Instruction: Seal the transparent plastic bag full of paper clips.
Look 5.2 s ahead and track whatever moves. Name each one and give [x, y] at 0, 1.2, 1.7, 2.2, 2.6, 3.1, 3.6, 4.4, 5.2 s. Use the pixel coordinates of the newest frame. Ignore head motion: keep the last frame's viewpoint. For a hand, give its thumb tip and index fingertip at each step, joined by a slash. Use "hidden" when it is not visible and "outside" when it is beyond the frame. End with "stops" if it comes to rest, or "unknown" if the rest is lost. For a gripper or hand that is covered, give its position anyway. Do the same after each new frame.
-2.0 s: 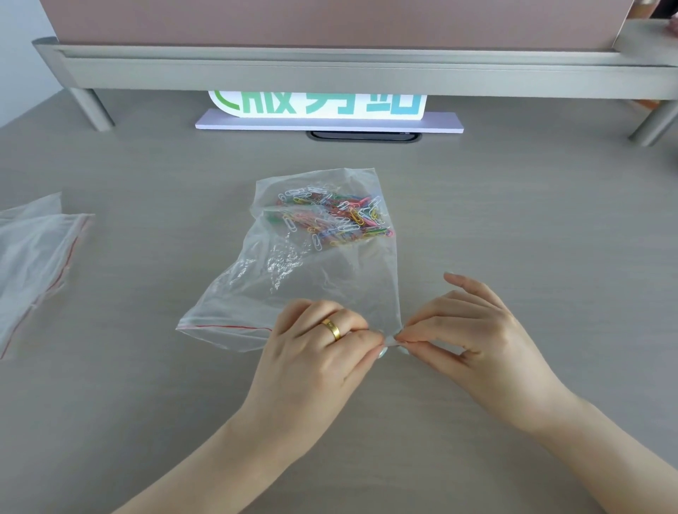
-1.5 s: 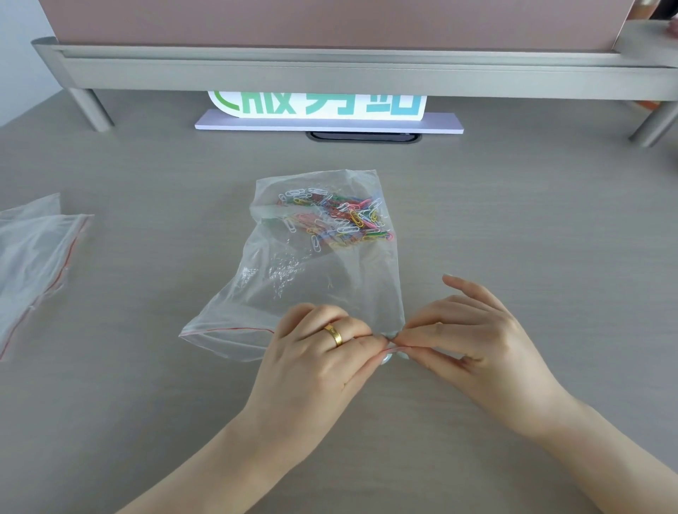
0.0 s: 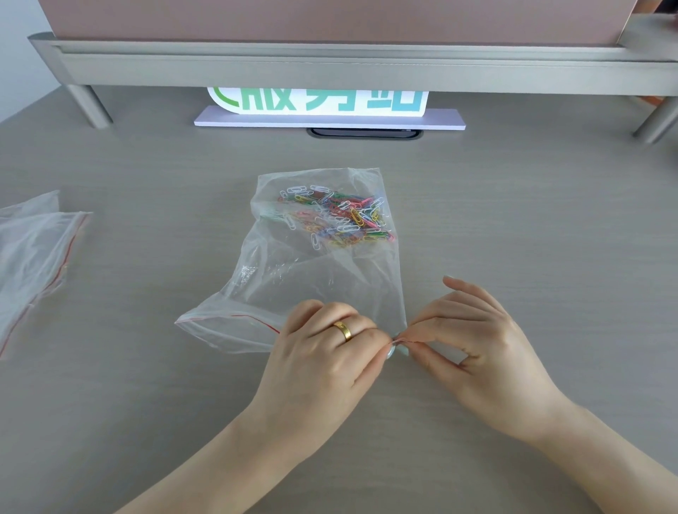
clear zip bag of colorful paper clips: [317, 261] [324, 259] [326, 264] [331, 260] [335, 264] [337, 259] [338, 264] [343, 261] [348, 262]
left hand: [382, 328]/[373, 343] [368, 322]/[359, 334] [369, 326]/[363, 340] [359, 319]/[355, 336] [371, 330]/[365, 343] [362, 318]/[357, 330] [367, 322]/[362, 340] [351, 317]/[349, 336] [369, 327]/[363, 340]
right hand: [404, 332]/[396, 341] [410, 327]/[401, 323] [398, 336]/[390, 337] [411, 321]/[407, 321] [405, 321]/[401, 330] [419, 305]/[412, 315] [403, 320]/[400, 333] [406, 323]/[406, 331] [402, 327]/[397, 337]

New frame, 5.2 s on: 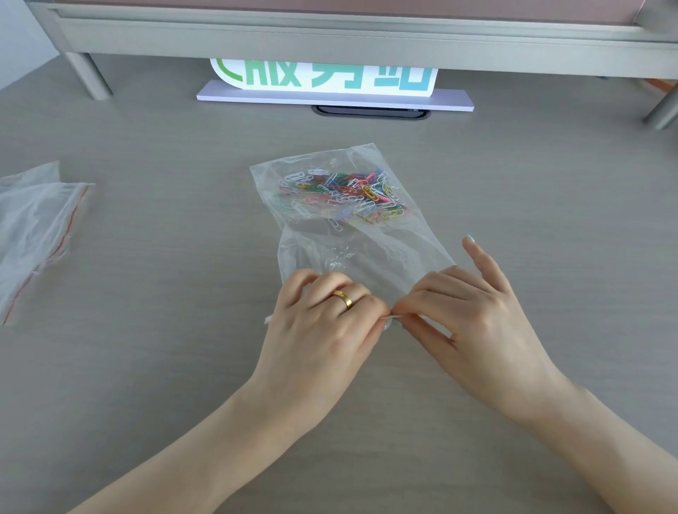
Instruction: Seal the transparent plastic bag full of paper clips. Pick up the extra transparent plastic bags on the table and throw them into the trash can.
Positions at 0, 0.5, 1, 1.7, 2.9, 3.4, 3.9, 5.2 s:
clear zip bag of colorful paper clips: [356, 234] [363, 233] [367, 232] [370, 233] [375, 231] [377, 233] [369, 231] [324, 174]
left hand: [376, 299]/[368, 312] [367, 294]/[357, 313] [378, 299]/[367, 308] [370, 299]/[360, 317] [366, 290]/[358, 302] [364, 302]/[361, 320] [362, 292]/[361, 302] [223, 110]/[224, 120]
right hand: [408, 299]/[403, 310] [400, 313]/[396, 307] [406, 299]/[399, 305] [405, 299]/[400, 310] [423, 284]/[416, 294] [408, 297]/[401, 307] [423, 318]/[427, 235] [364, 145]/[363, 153]

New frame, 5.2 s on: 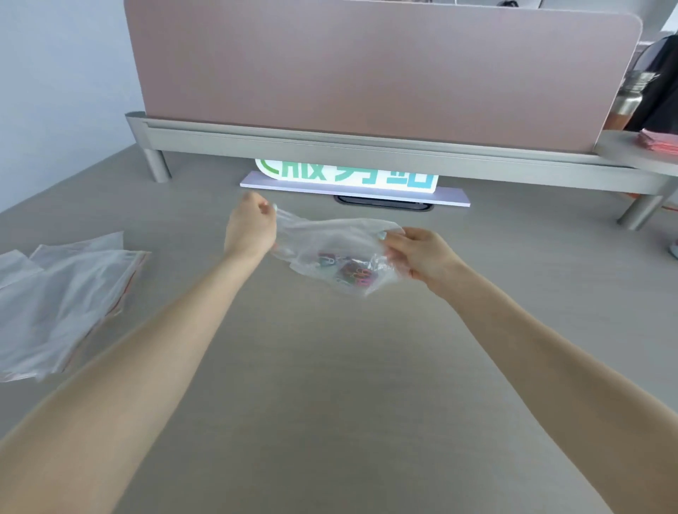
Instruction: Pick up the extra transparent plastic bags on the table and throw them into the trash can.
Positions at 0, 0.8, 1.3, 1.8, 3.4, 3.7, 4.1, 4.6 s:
clear zip bag of colorful paper clips: [341, 251] [361, 252] [361, 252] [361, 252] hidden hidden hidden hidden
stack of empty clear zip bags: [58, 302] [58, 302] [69, 307] outside outside outside outside outside
left hand: [267, 202]/[265, 209] outside outside outside unknown
right hand: [379, 236]/[378, 241] [128, 307]/[157, 286] [108, 282]/[119, 275] outside outside outside outside outside

